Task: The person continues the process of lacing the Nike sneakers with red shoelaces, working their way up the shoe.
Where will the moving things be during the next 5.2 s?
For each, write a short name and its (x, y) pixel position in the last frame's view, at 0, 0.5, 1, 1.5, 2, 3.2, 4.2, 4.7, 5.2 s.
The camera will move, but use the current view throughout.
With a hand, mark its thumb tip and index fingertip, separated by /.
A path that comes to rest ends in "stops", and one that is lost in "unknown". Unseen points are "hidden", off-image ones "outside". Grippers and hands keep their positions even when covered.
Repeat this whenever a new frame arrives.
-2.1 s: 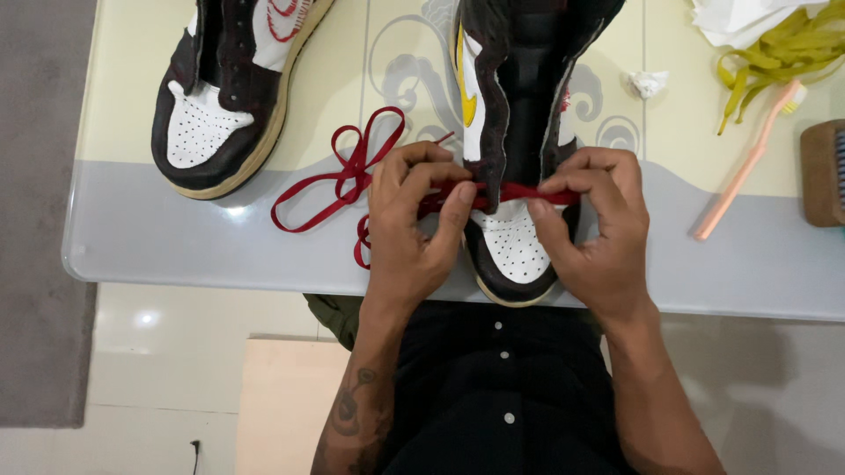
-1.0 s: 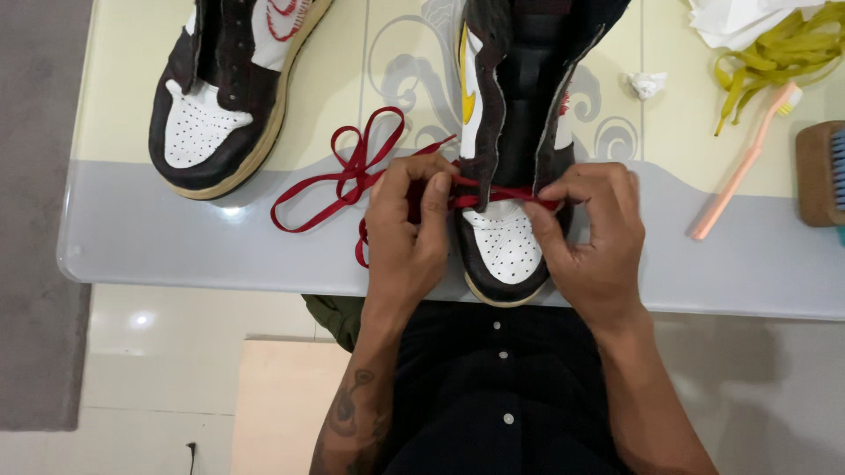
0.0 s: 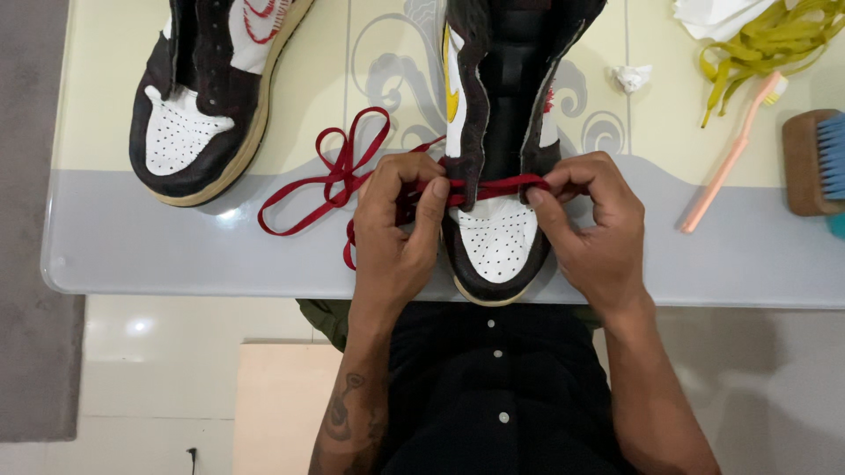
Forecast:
red shoelace: (496, 187) (494, 187) (486, 189) (486, 187) (488, 188) (434, 167) (477, 184) stops
left hand: (437, 177)/(441, 180) (427, 175)/(432, 183) (437, 172)/(436, 179) (426, 167)/(431, 169) (429, 171)/(439, 177) (448, 193)/(439, 194) (433, 181)/(432, 200) (437, 166)/(430, 184) (417, 160)/(413, 184)
right hand: (534, 184)/(550, 183) (535, 181)/(552, 184) (526, 195)/(531, 181) (510, 200)/(529, 175) (522, 188)/(524, 177) (481, 189)/(475, 173) (491, 197)/(496, 169) (506, 200)/(522, 179) (503, 198)/(520, 174)

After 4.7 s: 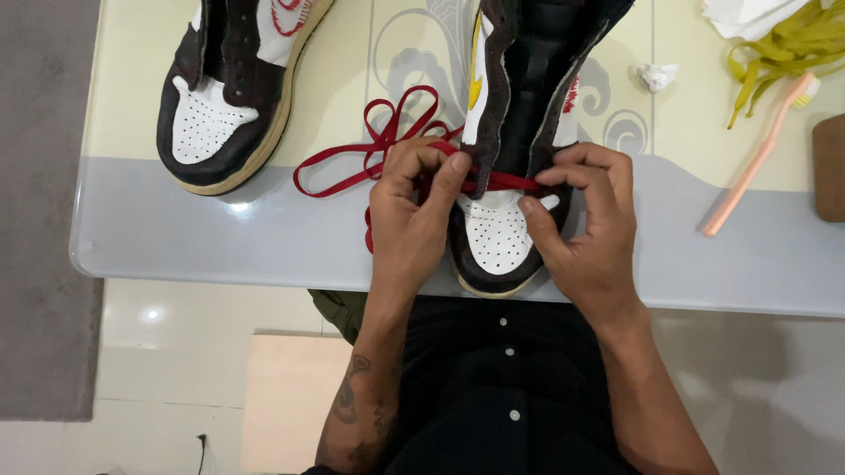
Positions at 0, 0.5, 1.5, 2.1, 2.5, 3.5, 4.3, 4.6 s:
red shoelace: (504, 182) (502, 180) (441, 197) (472, 179) (491, 175) (508, 197) (524, 185) (517, 198)
left hand: (460, 161)/(452, 179) (441, 154)/(436, 178) (414, 215)/(408, 238) (384, 213)/(384, 230) (431, 222)/(423, 244) (448, 237)/(445, 246) (428, 205)/(429, 218) (490, 208)/(496, 211)
right hand: (528, 197)/(545, 176) (525, 194)/(543, 170) (469, 180)/(468, 176) (580, 164)/(587, 121) (575, 165)/(574, 150) (541, 189)/(546, 194) (667, 155)/(652, 137) (539, 193)/(533, 190)

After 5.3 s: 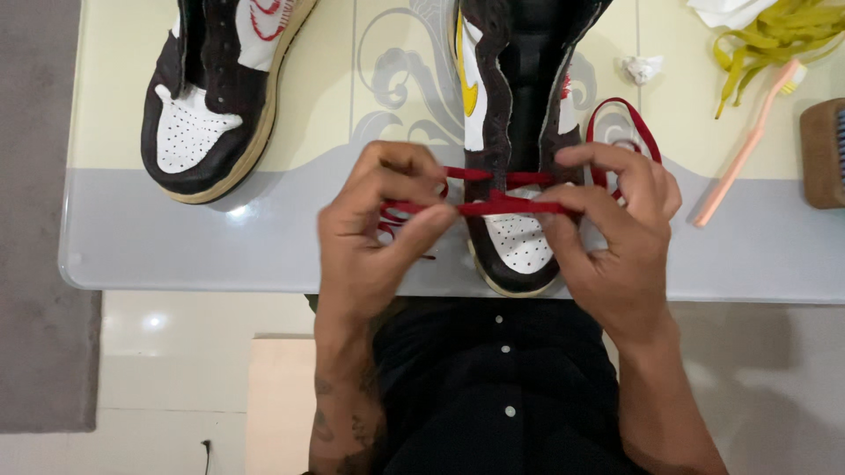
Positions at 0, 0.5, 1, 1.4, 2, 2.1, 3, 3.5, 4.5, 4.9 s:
red shoelace: (504, 205) (515, 203) (526, 211) (541, 220) (545, 223) (543, 222) (509, 174) (508, 172) (510, 180) (509, 183)
left hand: (450, 208)/(439, 206) (438, 172)/(440, 141) (520, 147)/(527, 137) (530, 153)/(539, 161) (542, 153)/(540, 160) (537, 153)/(530, 169) (465, 172)/(473, 129) (466, 167)/(503, 127) (470, 155)/(498, 144) (471, 158)/(496, 141)
right hand: (544, 202)/(543, 201) (603, 159)/(596, 141) (549, 168)/(560, 146) (578, 152)/(579, 161) (576, 153)/(572, 146) (573, 156)/(569, 150) (592, 163)/(590, 167) (552, 168)/(564, 134) (635, 128)/(632, 134) (554, 164)/(558, 161)

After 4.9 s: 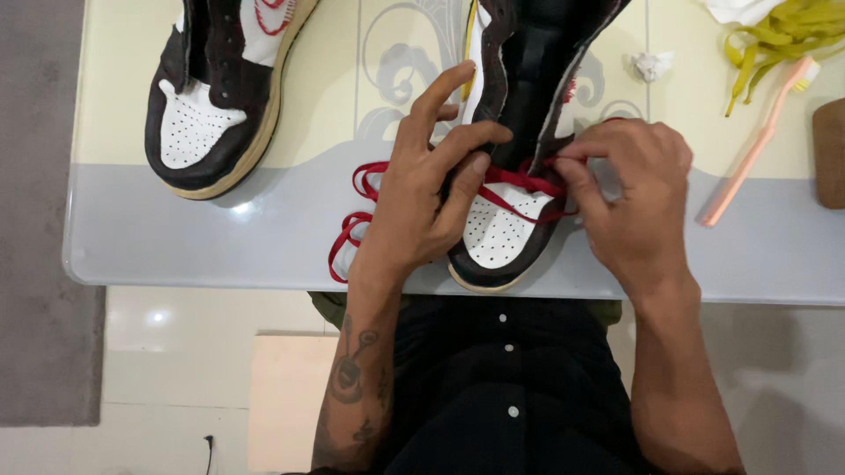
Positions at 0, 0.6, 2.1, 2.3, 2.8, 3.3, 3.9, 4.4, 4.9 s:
red shoelace: (518, 179) (518, 178) (540, 185) (550, 189) (519, 178) (522, 185) (522, 183) stops
left hand: (480, 154)/(506, 136) (480, 152)/(505, 139) (518, 161)/(548, 152) (505, 196)/(544, 172) (462, 163)/(468, 174) (489, 173)/(509, 157) (484, 189)/(503, 165) (491, 178)/(506, 161) (488, 177)/(503, 163)
right hand: (564, 160)/(568, 157) (587, 153)/(587, 152) (563, 175)/(561, 160) (572, 163)/(573, 158) (589, 158)/(591, 152) (600, 168)/(587, 125) (578, 163)/(586, 162) (553, 165)/(560, 162) (589, 163)/(581, 134)

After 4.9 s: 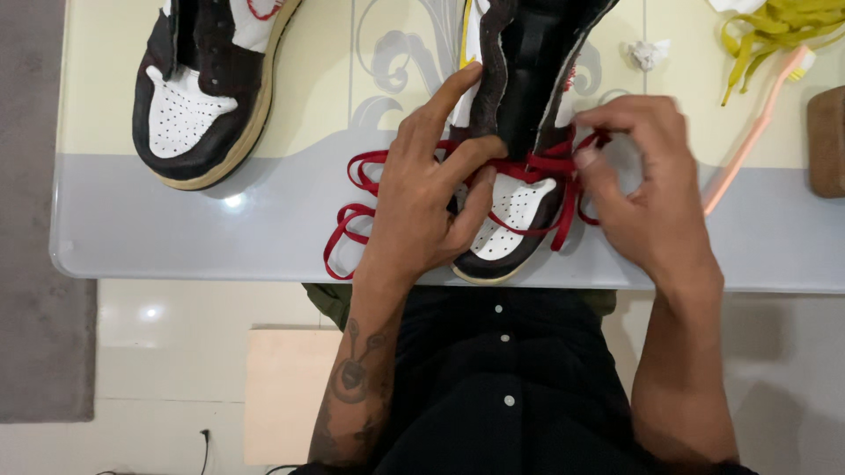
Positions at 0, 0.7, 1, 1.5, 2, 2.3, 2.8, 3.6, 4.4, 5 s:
left hand: (486, 166)/(501, 151) (485, 165)/(502, 160) (479, 170)/(497, 164) (488, 165)/(508, 159) (477, 215)/(511, 160) (470, 201)/(505, 157) (487, 170)/(495, 162) (532, 158)/(517, 153) (508, 128)/(512, 143) (483, 152)/(513, 150)
right hand: (587, 152)/(580, 122) (570, 159)/(572, 127) (627, 125)/(633, 125) (563, 195)/(568, 188) (549, 157)/(562, 145) (613, 126)/(619, 128) (564, 153)/(562, 155) (566, 153)/(567, 147) (569, 120)/(553, 175) (552, 150)/(556, 156)

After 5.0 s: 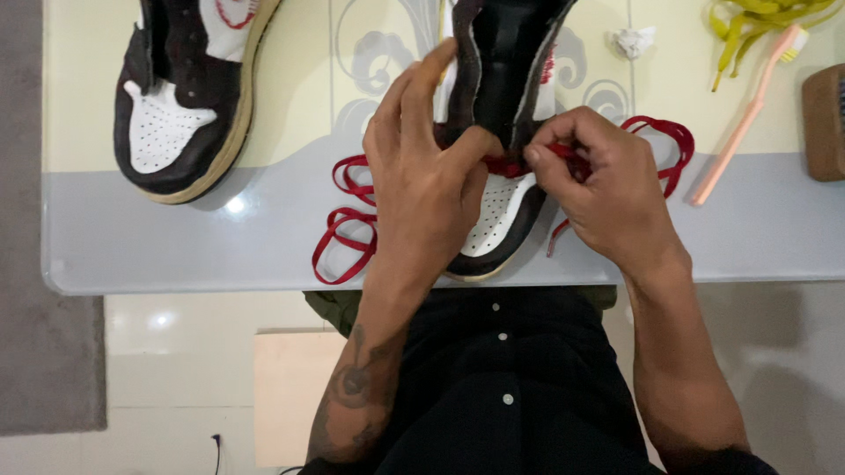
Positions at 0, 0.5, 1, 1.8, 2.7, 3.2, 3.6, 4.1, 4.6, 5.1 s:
red shoelace: (510, 166) (513, 167) (511, 168) (528, 164) (520, 164) (513, 171) (505, 165) (509, 163) (521, 170) (525, 161)
left hand: (463, 155)/(492, 153) (493, 153)/(480, 156) (468, 131)/(498, 136) (504, 145)/(493, 160) (496, 147)/(496, 144) (494, 148)/(511, 122) (446, 159)/(487, 123) (476, 149)/(489, 126) (497, 154)/(498, 162) (502, 153)/(500, 156)
right hand: (534, 150)/(538, 156) (534, 149)/(538, 160) (539, 151)/(542, 158) (551, 150)/(552, 148) (556, 146)/(558, 154) (548, 146)/(540, 149) (556, 141)/(560, 144) (570, 136)/(566, 138) (541, 136)/(543, 193) (544, 119)/(530, 191)

